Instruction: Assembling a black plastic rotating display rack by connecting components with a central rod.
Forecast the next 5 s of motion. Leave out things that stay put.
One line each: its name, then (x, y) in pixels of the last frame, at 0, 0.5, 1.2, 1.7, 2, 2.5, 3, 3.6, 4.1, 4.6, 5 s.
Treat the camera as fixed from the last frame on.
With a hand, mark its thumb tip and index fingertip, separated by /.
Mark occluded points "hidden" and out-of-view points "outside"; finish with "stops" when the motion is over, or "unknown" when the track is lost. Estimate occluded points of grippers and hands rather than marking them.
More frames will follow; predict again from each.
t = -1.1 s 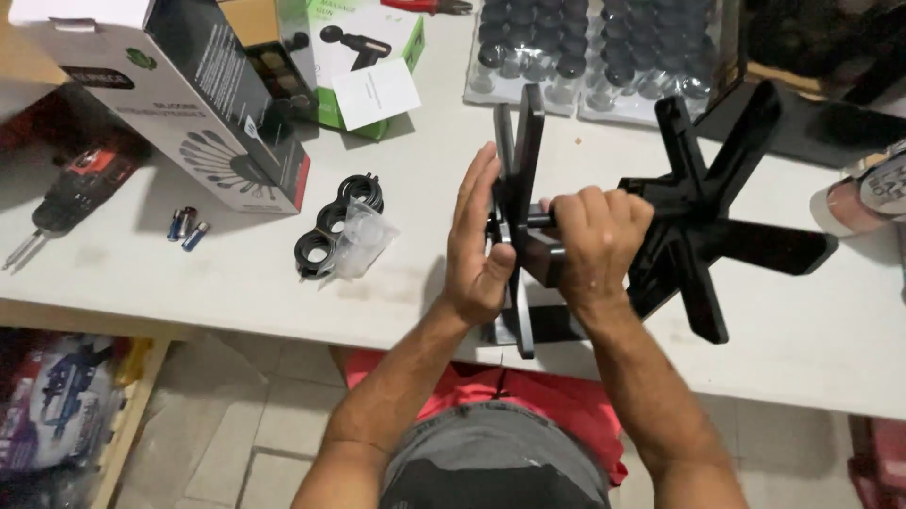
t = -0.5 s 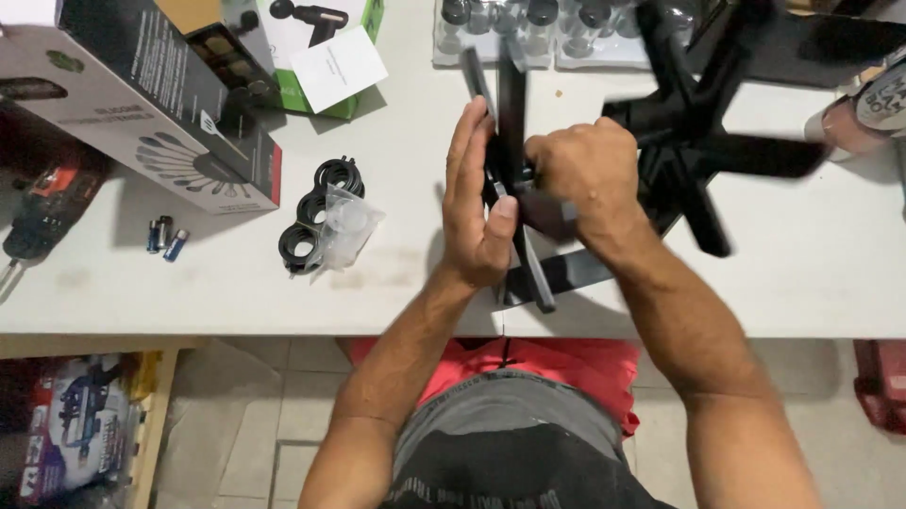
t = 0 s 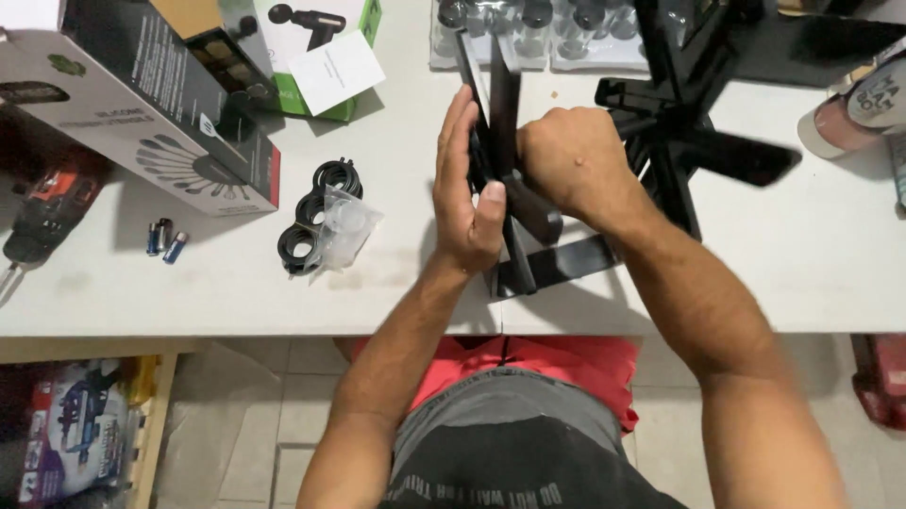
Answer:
black plastic rotating display rack: (595, 148) (588, 147) (576, 143) (576, 142) (581, 140) (586, 132) (588, 132) (584, 133) stops
left hand: (492, 185)/(472, 108) (491, 179)/(469, 103) (458, 170)/(462, 105) (462, 162)/(460, 112) (469, 159)/(474, 119) (465, 145)/(449, 106) (495, 181)/(482, 140) (492, 186)/(472, 126) (509, 205)/(471, 128) (504, 202)/(474, 135) (496, 196)/(473, 129)
right hand: (537, 155)/(545, 164) (532, 153)/(545, 154) (537, 131)/(542, 137) (531, 112)/(548, 141) (534, 139)/(557, 147) (515, 139)/(555, 119) (523, 133)/(554, 130) (523, 122)/(537, 117) (532, 119)/(530, 111) (534, 117)/(559, 132) (526, 129)/(543, 107)

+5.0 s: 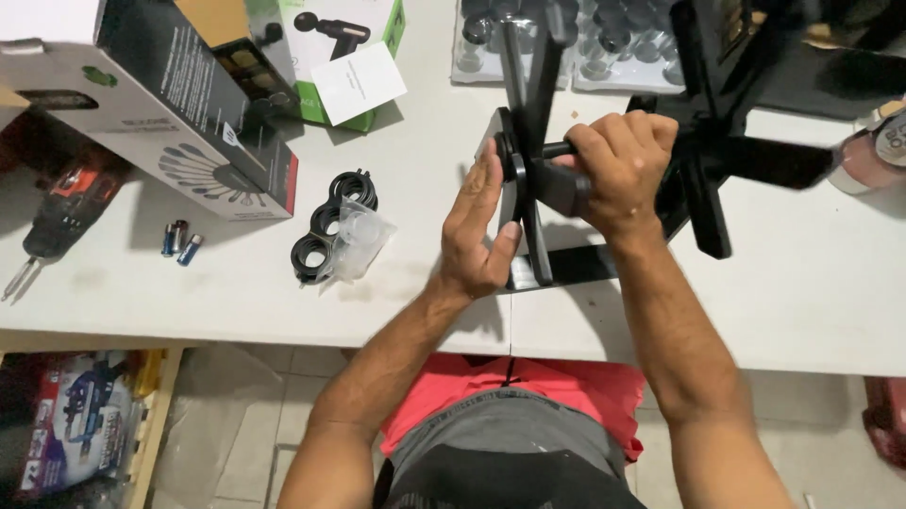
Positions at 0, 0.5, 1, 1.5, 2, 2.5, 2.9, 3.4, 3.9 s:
black plastic rotating display rack: (609, 163) (609, 161) (608, 159) (615, 151) (602, 148) (585, 148) (566, 150) (635, 142) (641, 163)
left hand: (517, 223)/(499, 156) (521, 222)/(496, 153) (519, 214)/(500, 150) (505, 247)/(468, 186) (507, 257)/(500, 228) (526, 283)/(508, 274) (502, 245)/(480, 206) (531, 283)/(544, 260) (515, 201)/(517, 200)
right hand: (552, 158)/(570, 136) (552, 160)/(572, 137) (556, 139)/(586, 145) (649, 317)/(663, 319) (733, 293)/(718, 317) (614, 269)/(643, 234) (587, 277)/(590, 266) (681, 252)/(708, 232) (609, 296)/(635, 249)

